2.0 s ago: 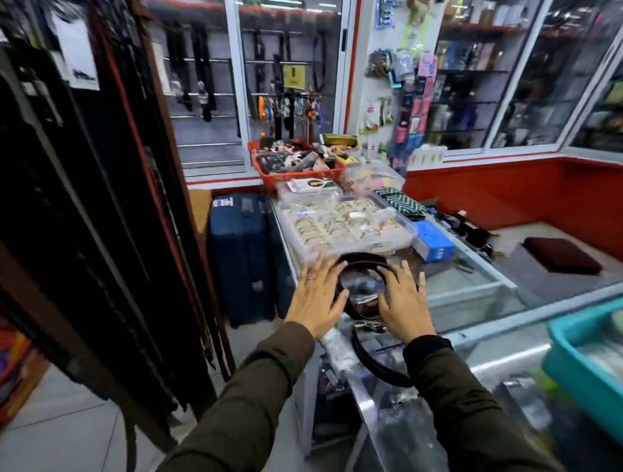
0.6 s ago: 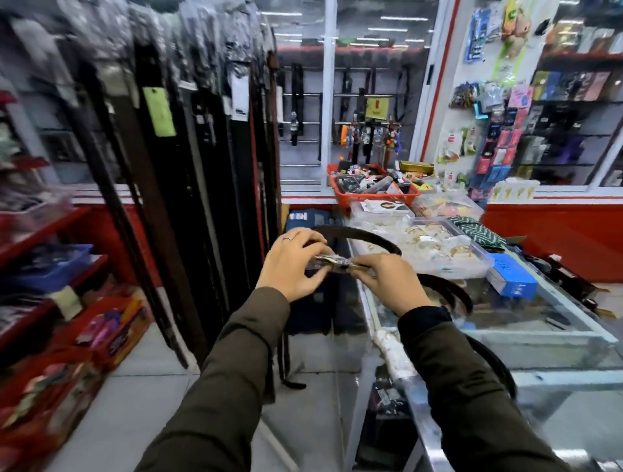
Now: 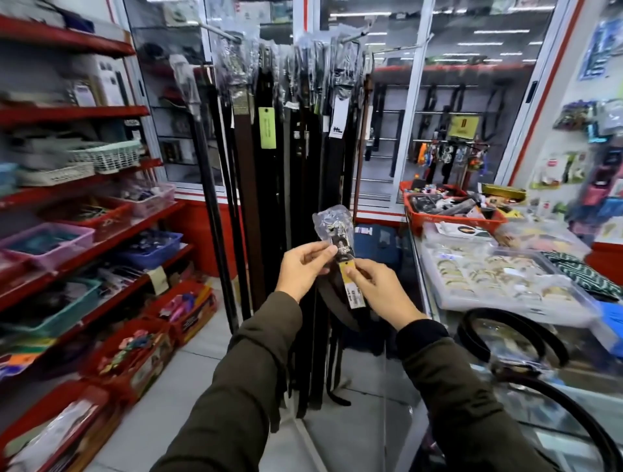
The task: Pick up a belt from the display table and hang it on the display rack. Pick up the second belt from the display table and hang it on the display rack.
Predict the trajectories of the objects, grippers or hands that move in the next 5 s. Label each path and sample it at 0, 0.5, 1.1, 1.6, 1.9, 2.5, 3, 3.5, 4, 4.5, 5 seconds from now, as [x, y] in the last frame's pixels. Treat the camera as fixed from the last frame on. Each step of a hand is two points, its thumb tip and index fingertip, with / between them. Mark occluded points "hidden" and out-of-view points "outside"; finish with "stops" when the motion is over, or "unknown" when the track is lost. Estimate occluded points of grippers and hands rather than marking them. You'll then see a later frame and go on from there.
dark belt with wrapped buckle and yellow barcode tag: [336, 287] [297, 280] [242, 200] [224, 187] [217, 185] [235, 202] stops
dark belt with silver buckle and yellow-white tag: [569, 409] [569, 409] [569, 409] [569, 409] [569, 409] [569, 409] [569, 409] [569, 409] [558, 427] [499, 420] [383, 364]
left hand: [330, 252]/[328, 245] [291, 200]/[291, 193] [213, 83]/[214, 74] [195, 56]/[199, 55] [194, 48]/[198, 50] [236, 144]/[222, 112] [333, 249]/[329, 219] [472, 372]/[478, 337] [526, 470]/[521, 449] [457, 354]/[466, 339] [379, 299]/[375, 296]
right hand: [347, 269]/[340, 271] [302, 219]/[302, 213] [232, 95]/[233, 92] [215, 72]/[215, 70] [213, 62]/[214, 64] [271, 149]/[273, 124] [358, 248]/[369, 220] [538, 414]/[538, 369] outside [471, 391]/[479, 390] [381, 320]/[386, 315]

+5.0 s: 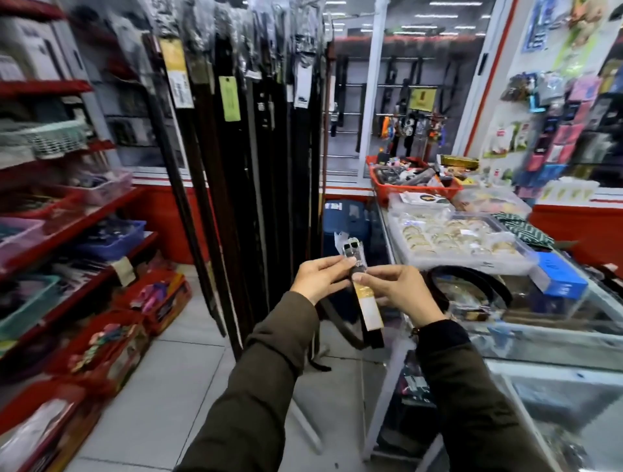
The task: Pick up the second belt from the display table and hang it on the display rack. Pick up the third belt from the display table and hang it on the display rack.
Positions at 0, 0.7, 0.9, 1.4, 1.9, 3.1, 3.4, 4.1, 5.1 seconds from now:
dark belt with silver buckle and yellow-white tag: [358, 311] [287, 252] [256, 227] [201, 172] [194, 161] [207, 136] stops
black belt with wrapped buckle and small orange tag: [469, 292] [469, 292] [469, 292] [469, 292] [469, 292] [469, 292] [469, 292] [470, 285] [381, 271]
left hand: [352, 259]/[348, 258] [267, 172]/[265, 167] [230, 125]/[229, 118] [150, 7]/[157, 15] [154, 13]/[163, 22] [355, 192]/[345, 162] [410, 239]/[406, 212] [450, 310]/[445, 301] [364, 231]/[360, 233]
right hand: [355, 277]/[359, 274] [283, 179]/[281, 173] [249, 134]/[247, 126] [174, 24]/[176, 17] [174, 25]/[175, 21] [376, 193]/[384, 168] [442, 251]/[443, 226] [471, 315]/[462, 313] [371, 240]/[370, 240]

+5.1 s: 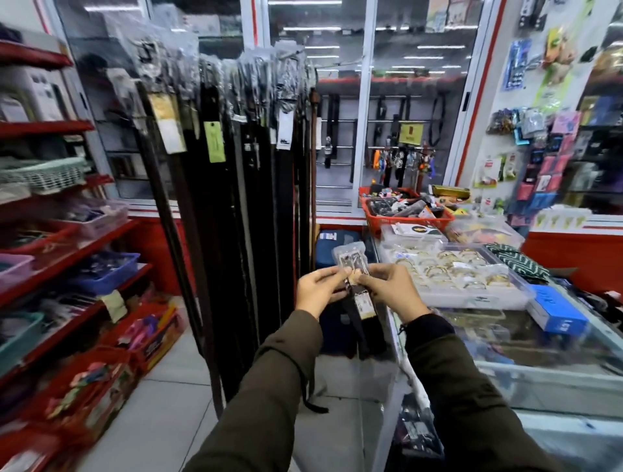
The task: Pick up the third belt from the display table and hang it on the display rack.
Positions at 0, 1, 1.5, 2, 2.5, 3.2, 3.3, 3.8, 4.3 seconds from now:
black belt with wrapped buckle and small orange tag: [364, 316] [281, 253] [302, 179] [304, 175] [301, 184] [284, 189] stops
left hand: [349, 271]/[345, 272] [287, 164]/[288, 159] [302, 79]/[302, 78] [298, 81]/[299, 81] [288, 92]/[286, 88] [278, 121]/[273, 85] [268, 122]/[261, 83] [157, 128]/[135, 87] [178, 145]/[160, 109]
right hand: [356, 280]/[354, 280] [305, 167]/[310, 156] [321, 89]/[324, 81] [318, 91]/[319, 82] [313, 102]/[311, 92] [289, 129]/[302, 95] [286, 128]/[302, 95] [187, 145]/[186, 104] [184, 158]/[178, 118]

